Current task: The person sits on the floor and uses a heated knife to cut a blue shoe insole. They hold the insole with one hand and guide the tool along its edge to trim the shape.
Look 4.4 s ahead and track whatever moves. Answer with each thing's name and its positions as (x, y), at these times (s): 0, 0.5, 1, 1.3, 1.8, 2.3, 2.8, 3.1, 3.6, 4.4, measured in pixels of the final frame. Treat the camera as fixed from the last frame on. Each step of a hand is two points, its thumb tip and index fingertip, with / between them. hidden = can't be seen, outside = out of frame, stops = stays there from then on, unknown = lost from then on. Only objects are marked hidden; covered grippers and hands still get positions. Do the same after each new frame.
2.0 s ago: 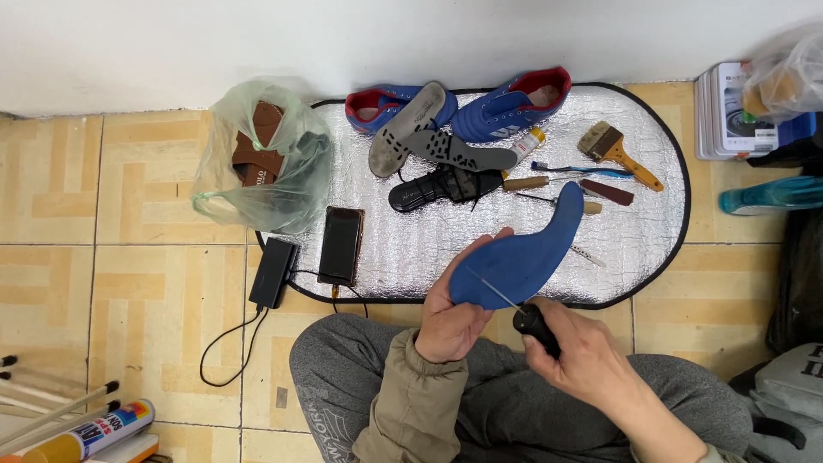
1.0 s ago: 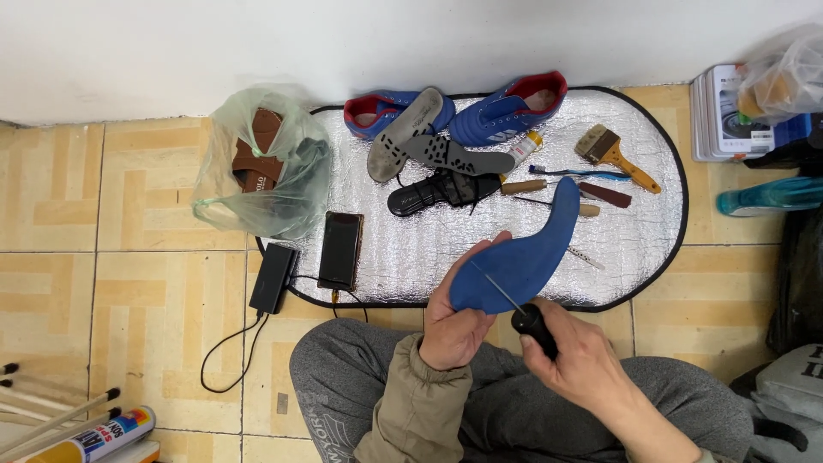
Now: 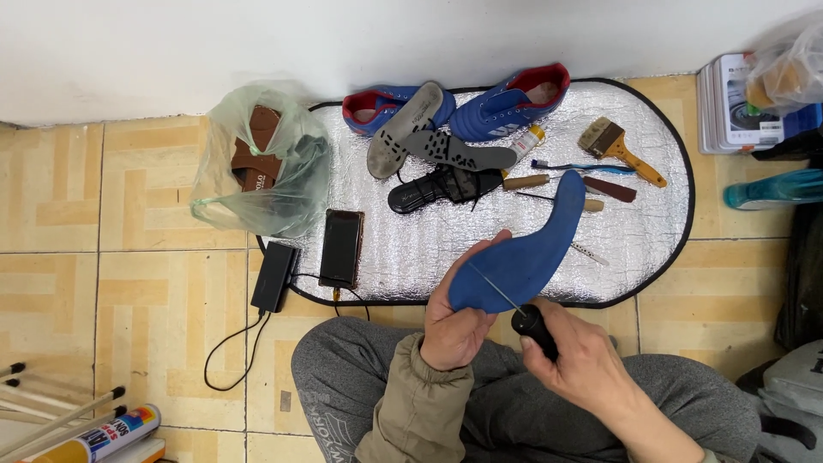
left hand: (479, 326)/(488, 243) (479, 326)/(483, 246) (481, 326)/(484, 246) (482, 325)/(484, 247) (476, 327)/(484, 245) (475, 322)/(483, 242) (470, 327)/(478, 243) (470, 326)/(478, 243) (472, 328)/(474, 245) (461, 342)/(469, 257)

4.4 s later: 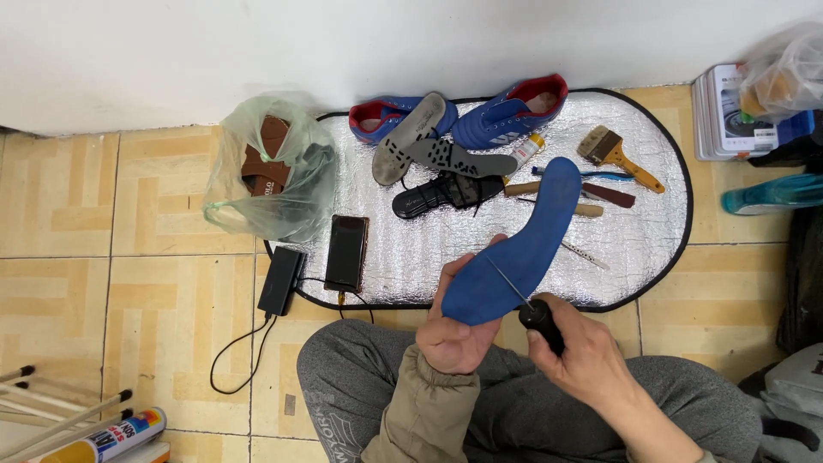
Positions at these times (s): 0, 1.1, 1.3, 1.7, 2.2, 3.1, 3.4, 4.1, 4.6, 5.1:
left hand: (463, 341)/(471, 258) (487, 330)/(484, 248) stops

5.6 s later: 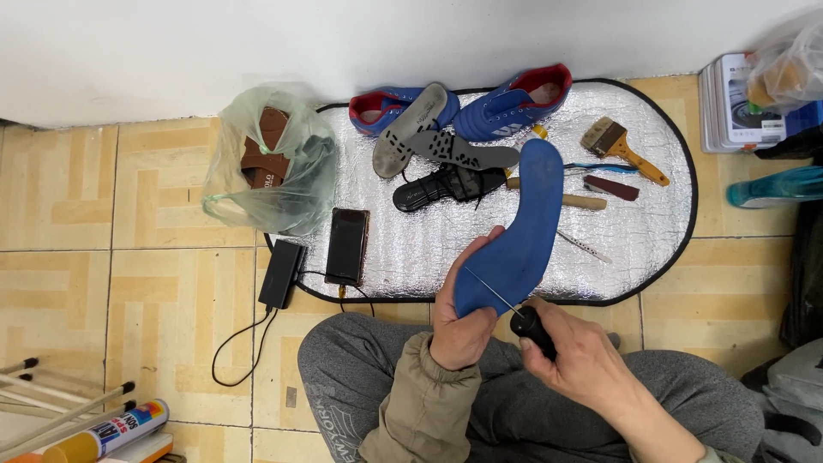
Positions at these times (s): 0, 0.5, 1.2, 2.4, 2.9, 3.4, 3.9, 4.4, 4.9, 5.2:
blue shoe insole: (525, 239) (518, 240) (528, 238) (522, 242) (513, 252) (508, 254) (505, 255) (513, 254) (511, 254) (518, 259)
heated knife with black handle: (527, 324) (530, 321) (526, 321) (535, 314) (526, 327) (518, 344) (523, 342) (528, 346) (530, 342) (519, 339)
left hand: (489, 325)/(488, 241) (488, 323)/(484, 241) (485, 326)/(486, 242) (481, 327)/(485, 242) (421, 282)/(473, 241) (417, 280)/(474, 236) (417, 282)/(471, 238) (421, 280)/(476, 236) stops
right hand: (530, 343)/(529, 299) (531, 337)/(531, 298) (526, 337)/(529, 298) (537, 327)/(538, 293) (528, 345)/(526, 312) (517, 358)/(517, 325) (523, 358)/(523, 320) (530, 359)/(530, 325) (529, 357)/(530, 318) (520, 354)/(522, 316)

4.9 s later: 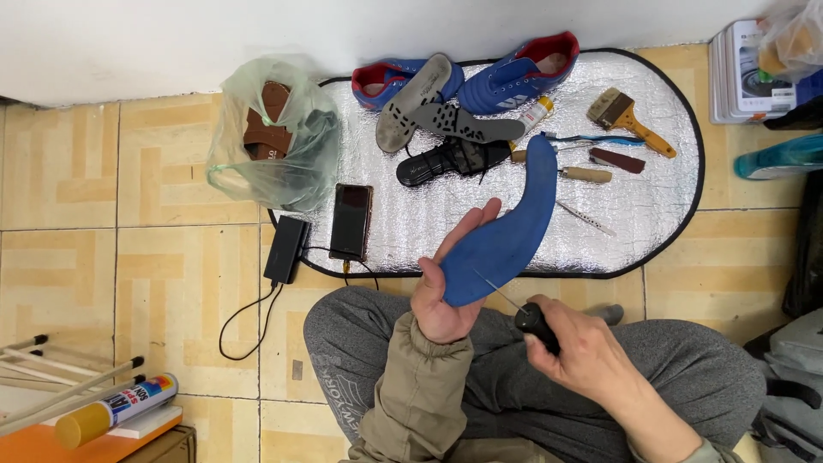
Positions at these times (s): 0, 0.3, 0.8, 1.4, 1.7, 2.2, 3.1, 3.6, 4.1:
blue shoe insole: (514, 231) (522, 236) (532, 244) (531, 242) (528, 241) (533, 243) (535, 243) (533, 247) (528, 250)
left hand: (423, 258)/(478, 214) (424, 259)/(483, 217) (427, 265)/(495, 222) (433, 270)/(490, 221) (433, 270)/(493, 220) (436, 270)/(496, 223) (438, 273)/(496, 225) (436, 273)/(501, 228) (439, 271)/(505, 220)

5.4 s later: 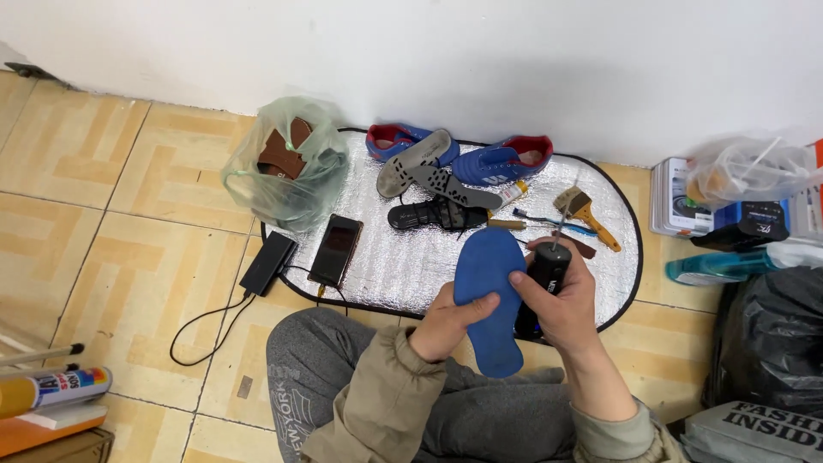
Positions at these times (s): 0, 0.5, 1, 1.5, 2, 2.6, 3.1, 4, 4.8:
blue shoe insole: (490, 296) (452, 265) (449, 295) (441, 301) (451, 278) (489, 304) (475, 286) (492, 283) (499, 286)
heated knife with black handle: (548, 266) (544, 278) (539, 280) (543, 288) (537, 305) (546, 304) (532, 312) (518, 341) (524, 344)
left hand: (490, 298)/(498, 284) (466, 298)/(458, 239) (389, 259)/(488, 289) (390, 281)/(474, 297) (451, 303)/(472, 258) (471, 298)/(473, 268) (458, 297)/(461, 291) (450, 327)/(466, 280) (455, 327)/(471, 287)
right hand: (514, 275)/(532, 249) (537, 297)/(537, 263) (536, 293)/(531, 261) (548, 307)/(541, 268) (539, 323)/(531, 289) (519, 320)/(536, 290) (529, 326)/(528, 300) (518, 357)/(523, 318) (523, 359)/(527, 322)

